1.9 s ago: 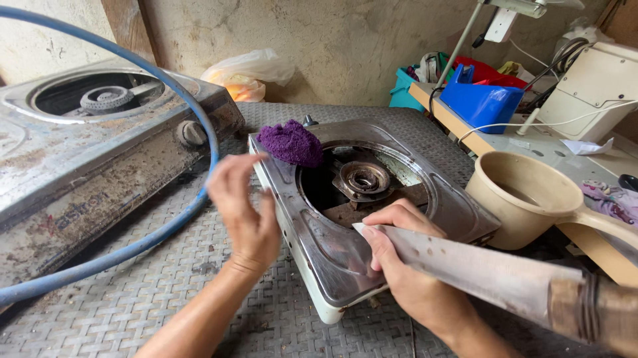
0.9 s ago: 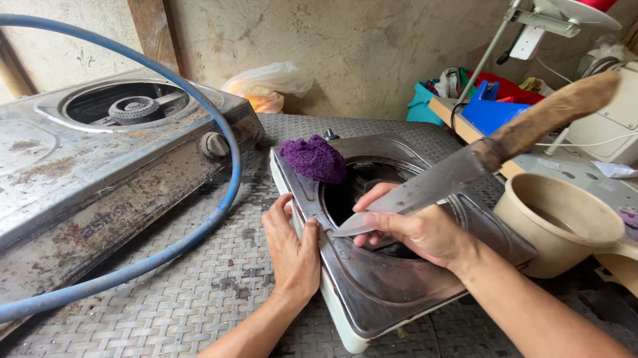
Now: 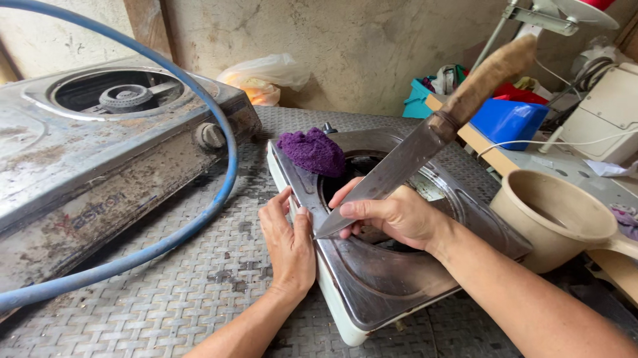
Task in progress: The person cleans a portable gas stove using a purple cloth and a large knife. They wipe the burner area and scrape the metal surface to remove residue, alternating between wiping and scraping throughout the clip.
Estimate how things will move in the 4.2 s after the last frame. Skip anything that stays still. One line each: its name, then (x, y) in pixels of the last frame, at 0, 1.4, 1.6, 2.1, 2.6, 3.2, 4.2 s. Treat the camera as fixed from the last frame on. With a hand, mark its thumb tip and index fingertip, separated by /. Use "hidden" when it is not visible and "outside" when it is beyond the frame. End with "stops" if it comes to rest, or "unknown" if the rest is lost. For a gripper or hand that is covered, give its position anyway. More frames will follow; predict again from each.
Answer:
large knife with wooden handle: (427, 139) (446, 136) (479, 198) (532, 288) (533, 307) (513, 295) (503, 285)
left hand: (302, 209)/(289, 188) (339, 201)/(338, 219) (346, 219)/(339, 230) (315, 214)/(293, 180) stops
right hand: (346, 206)/(335, 201) (368, 199)/(368, 179) (368, 225)/(348, 206) (404, 261)/(368, 232) (398, 262)/(370, 241) (374, 256)/(354, 225) (370, 251)/(349, 219)

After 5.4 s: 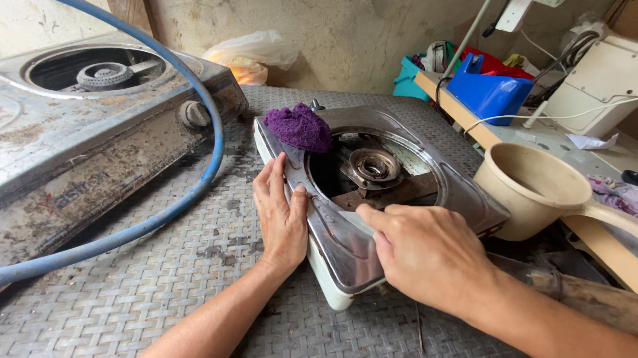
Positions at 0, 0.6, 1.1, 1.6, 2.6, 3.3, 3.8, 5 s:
large knife with wooden handle: (508, 271) (541, 271) (542, 284) (474, 267) (585, 279) outside (636, 250) (635, 257)
left hand: (301, 190)/(280, 156) (301, 190)/(280, 156) (300, 189)/(280, 156) (300, 189)/(278, 156) (326, 196)/(274, 140) (318, 191)/(273, 141) stops
right hand: (378, 242)/(360, 213) (399, 249)/(382, 230) (400, 252)/(382, 227) (453, 256)/(448, 218) (509, 233)/(497, 205) (512, 233)/(471, 203) (513, 216)/(471, 187) (498, 215)/(469, 199)

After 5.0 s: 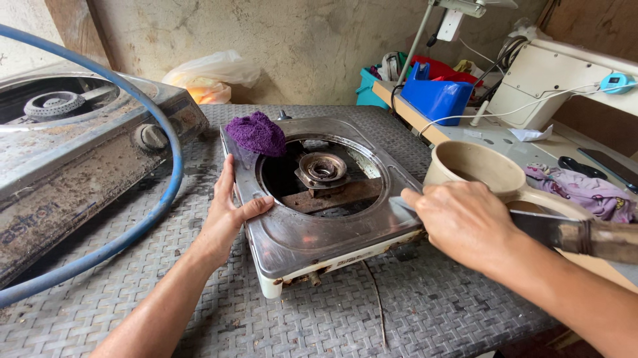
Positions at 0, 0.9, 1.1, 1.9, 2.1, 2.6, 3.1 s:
large knife with wooden handle: (543, 231) (531, 263) (530, 262) (504, 253) (492, 258) (506, 257) (466, 260)
right hand: (434, 207)/(409, 195) (422, 238)/(392, 211) (416, 235)/(389, 208) (390, 240)/(359, 216) (386, 243)/(356, 219) (379, 236)/(356, 219) (352, 237)/(327, 213)

